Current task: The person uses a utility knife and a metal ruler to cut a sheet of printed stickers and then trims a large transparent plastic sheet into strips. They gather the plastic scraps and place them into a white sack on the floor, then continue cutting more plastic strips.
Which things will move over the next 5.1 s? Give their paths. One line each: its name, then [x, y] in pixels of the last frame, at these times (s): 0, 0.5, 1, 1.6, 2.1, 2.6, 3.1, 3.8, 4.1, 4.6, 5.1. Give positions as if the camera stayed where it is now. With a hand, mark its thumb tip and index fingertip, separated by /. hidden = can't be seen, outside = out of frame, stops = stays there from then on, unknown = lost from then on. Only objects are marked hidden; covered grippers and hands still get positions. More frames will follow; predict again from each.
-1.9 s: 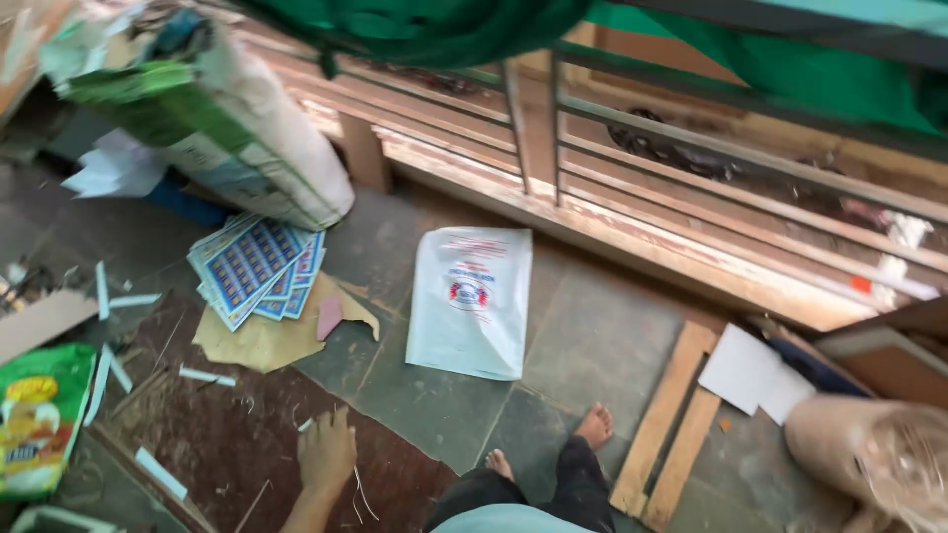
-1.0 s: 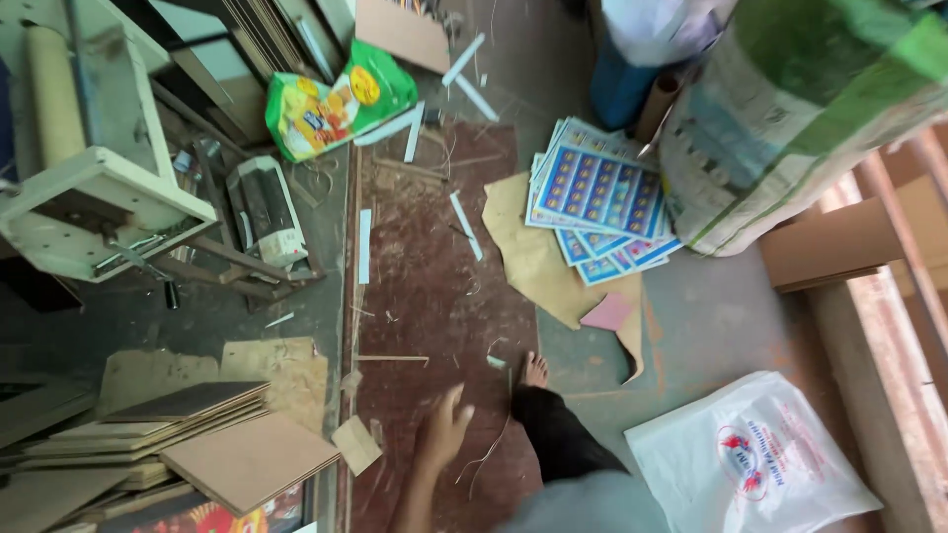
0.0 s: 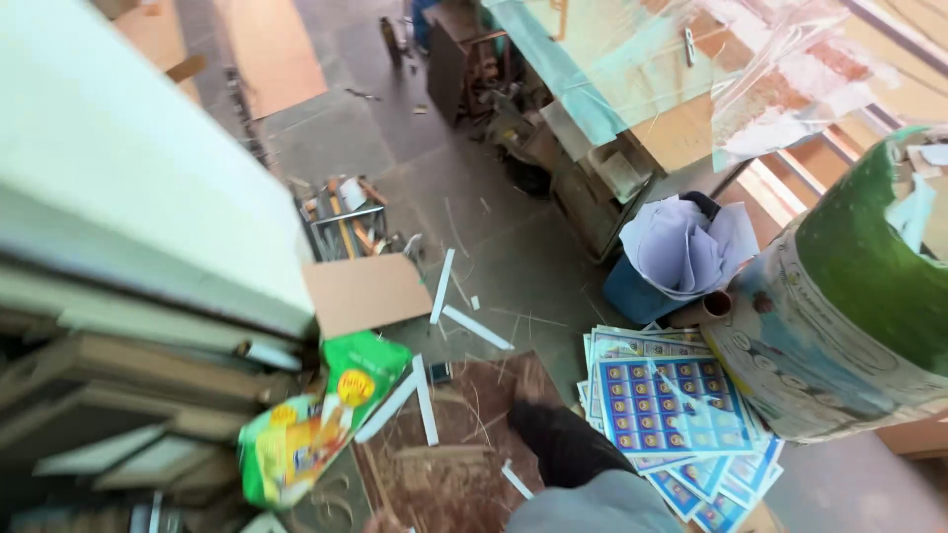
white utility knife: [689, 47] [689, 47] [689, 47] [620, 86] [608, 54] [596, 43] [589, 30] [633, 52] [640, 50] [624, 58] [589, 55]
left hand: [392, 491]/[386, 483] [331, 171]/[329, 168] outside outside [582, 2]/outside outside outside outside outside outside outside
right hand: [664, 495]/[670, 501] [577, 77]/[583, 93] [614, 34]/[644, 20] [615, 41]/[647, 39] [616, 19]/[632, 3] [606, 30]/outside [606, 20]/[612, 2] [648, 25]/[664, 15] [654, 13]/[668, 7] [638, 14]/[648, 18] [601, 14]/[608, 21]

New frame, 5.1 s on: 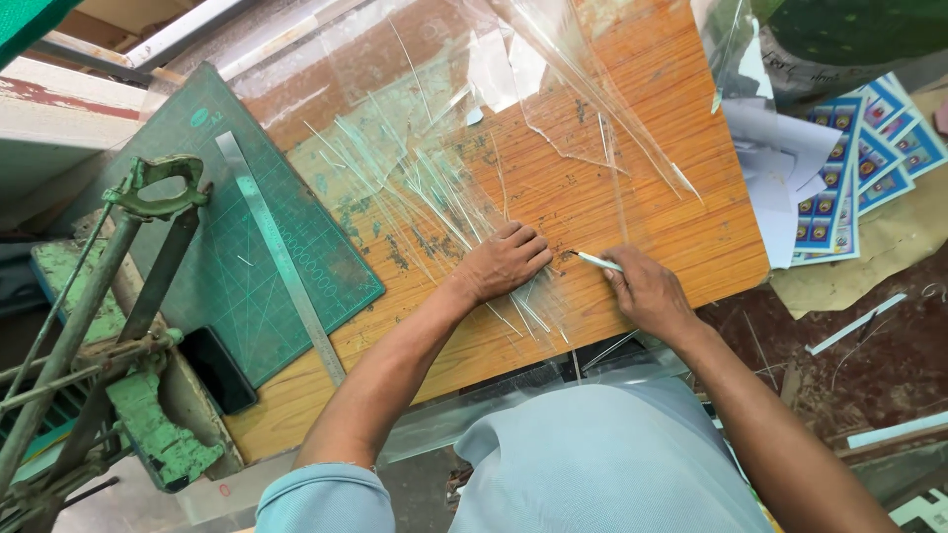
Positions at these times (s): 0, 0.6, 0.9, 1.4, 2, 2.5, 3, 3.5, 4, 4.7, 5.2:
white utility knife: [600, 262] [603, 273] [610, 268] [590, 280] [585, 290] [583, 302] [579, 294] [624, 287] [590, 313] [614, 276] [526, 189]
left hand: [534, 263]/[541, 254] [546, 273]/[555, 268] [544, 273]/[554, 267] [548, 278]/[558, 272] [550, 280]/[558, 275] [545, 289]/[551, 284] [547, 288]/[571, 280] [546, 295]/[555, 288] [519, 298]/[528, 289] [383, 216]/[396, 230] [398, 355]/[392, 350]
right hand: [609, 272]/[607, 257] [603, 279]/[600, 266] [612, 278]/[613, 265] [605, 290]/[598, 276] [599, 299]/[591, 288] [601, 312]/[589, 298] [601, 309]/[593, 292] [609, 309]/[624, 289] [569, 318]/[581, 313] [593, 278]/[605, 274] [507, 198]/[524, 175]

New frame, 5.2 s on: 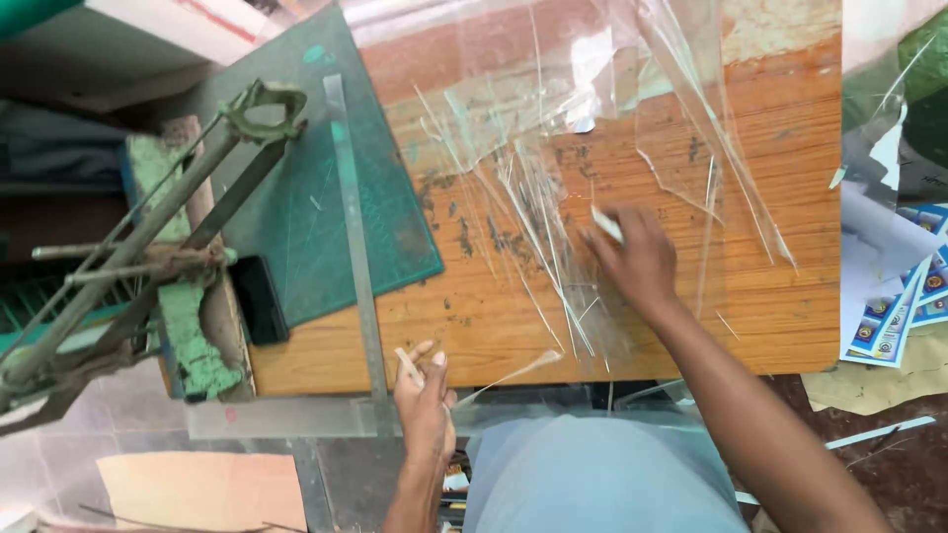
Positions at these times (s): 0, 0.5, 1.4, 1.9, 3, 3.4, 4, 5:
white utility knife: [607, 225] [532, 177] [614, 332] [556, 247] [626, 362] [679, 386] [674, 450] [848, 350]
bunch of clear plastic strips: [551, 252] [561, 256] [551, 265] [548, 291] [593, 420] [647, 449] [628, 495] [377, 384]
left hand: [441, 350]/[434, 343] [436, 336]/[433, 329] [580, 324]/[572, 318] [541, 356]/[531, 366] [557, 324]/[563, 321] [668, 436]/[649, 352] [642, 436]/[634, 374] [415, 359]/[414, 341]
right hand: [586, 229]/[608, 211] [541, 193]/[549, 190] [596, 344]/[593, 316] [541, 255]/[578, 254] [606, 366]/[615, 383] [645, 388]/[660, 407] [633, 445]/[635, 434] [789, 330]/[769, 305]

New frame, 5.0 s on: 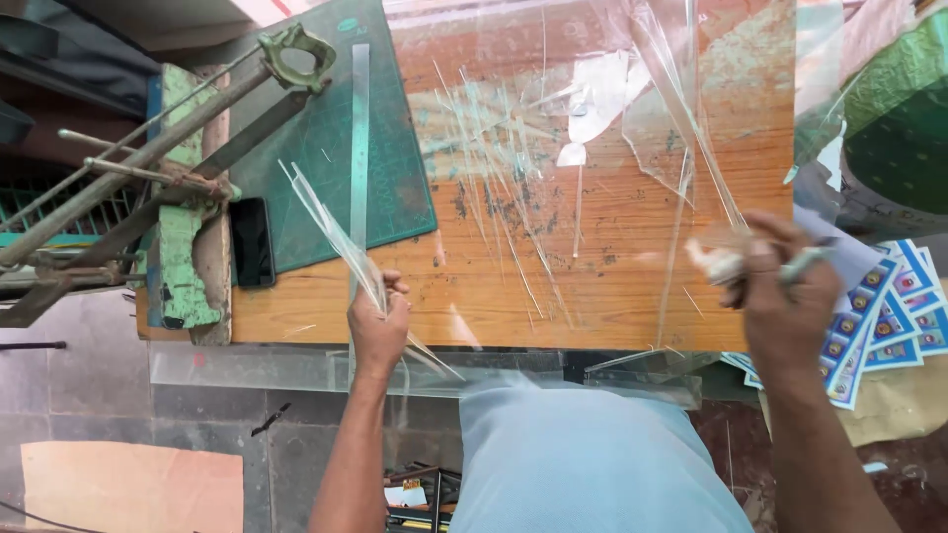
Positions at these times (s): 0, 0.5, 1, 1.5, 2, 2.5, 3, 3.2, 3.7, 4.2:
white utility knife: [800, 264] [610, 261] [572, 254] [555, 275] [584, 165] [535, 123] [535, 124] [534, 129] [552, 234] [494, 273]
bunch of clear plastic strips: [370, 281] [479, 316] [411, 297] [492, 299] [428, 252] [444, 250] [445, 249] [443, 245] [428, 275] [461, 293]
left hand: [403, 290]/[405, 272] [491, 316]/[502, 315] [457, 298]/[441, 301] [519, 305]/[520, 295] [425, 255]/[415, 247] [447, 257]/[425, 244] [446, 256]/[424, 243] [443, 252]/[422, 243] [430, 280]/[426, 259] [477, 286]/[489, 287]
right hand: [752, 246]/[736, 230] [583, 257]/[563, 255] [566, 257]/[574, 250] [524, 290]/[530, 285] [586, 171]/[585, 162] [548, 133]/[540, 121] [525, 137]/[543, 117] [531, 131]/[551, 130] [542, 236]/[550, 231] [484, 281]/[493, 269]

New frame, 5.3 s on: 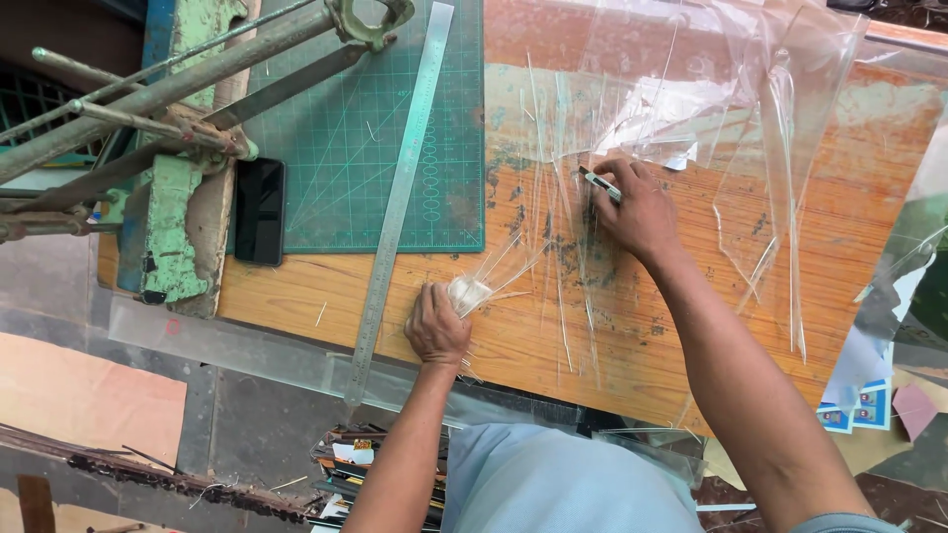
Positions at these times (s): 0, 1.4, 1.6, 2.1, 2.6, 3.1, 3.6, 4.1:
white utility knife: [601, 184] [585, 308] [588, 273] [573, 288] [565, 282] [615, 217] [598, 189] [582, 164]
bunch of clear plastic strips: [468, 295] [461, 322] [428, 307] [453, 313] [454, 308] [448, 301] [460, 304] [465, 262]
left hand: [453, 295]/[446, 288] [472, 326]/[477, 316] [432, 313]/[420, 303] [444, 317]/[434, 304] [445, 312]/[433, 298] [455, 307]/[434, 302] [485, 300]/[484, 275] [466, 276]/[443, 254]
right hand: [597, 187]/[599, 171] [573, 322]/[584, 306] [594, 288]/[590, 264] [578, 294]/[574, 285] [551, 284]/[574, 279] [604, 229]/[613, 244] [626, 255]/[638, 260] [563, 189]/[582, 157]

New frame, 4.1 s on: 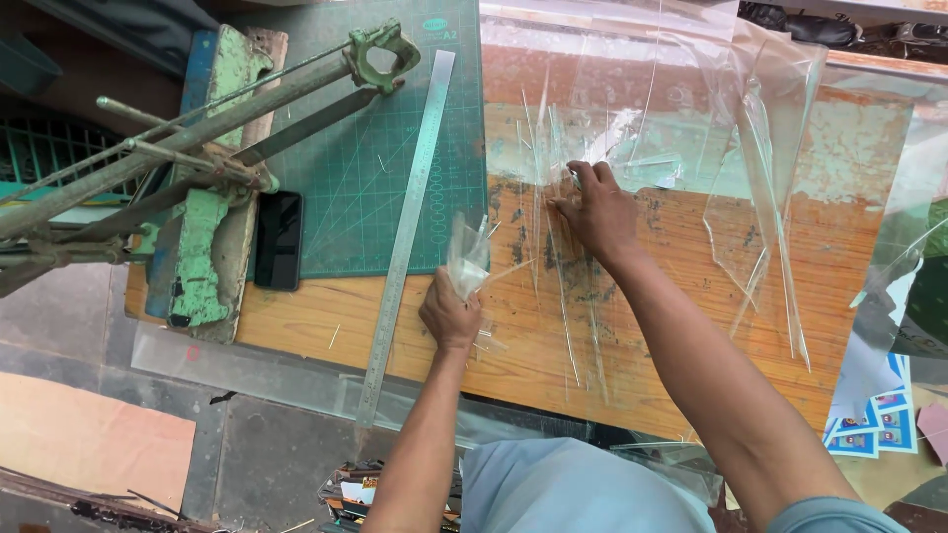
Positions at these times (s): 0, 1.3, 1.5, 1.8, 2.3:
white utility knife: [575, 178] [500, 332] [505, 341] [573, 275] [629, 196]
bunch of clear plastic strips: [467, 274] [471, 290] [467, 303] [440, 290] [488, 295]
left hand: [468, 288]/[446, 267] [485, 290]/[490, 283] [485, 301]/[489, 309] [451, 286]/[458, 292] [486, 297]/[467, 278]
right hand: [557, 201]/[574, 171] [503, 329]/[498, 317] [507, 343]/[500, 329] [564, 295]/[573, 269] [640, 213]/[626, 194]

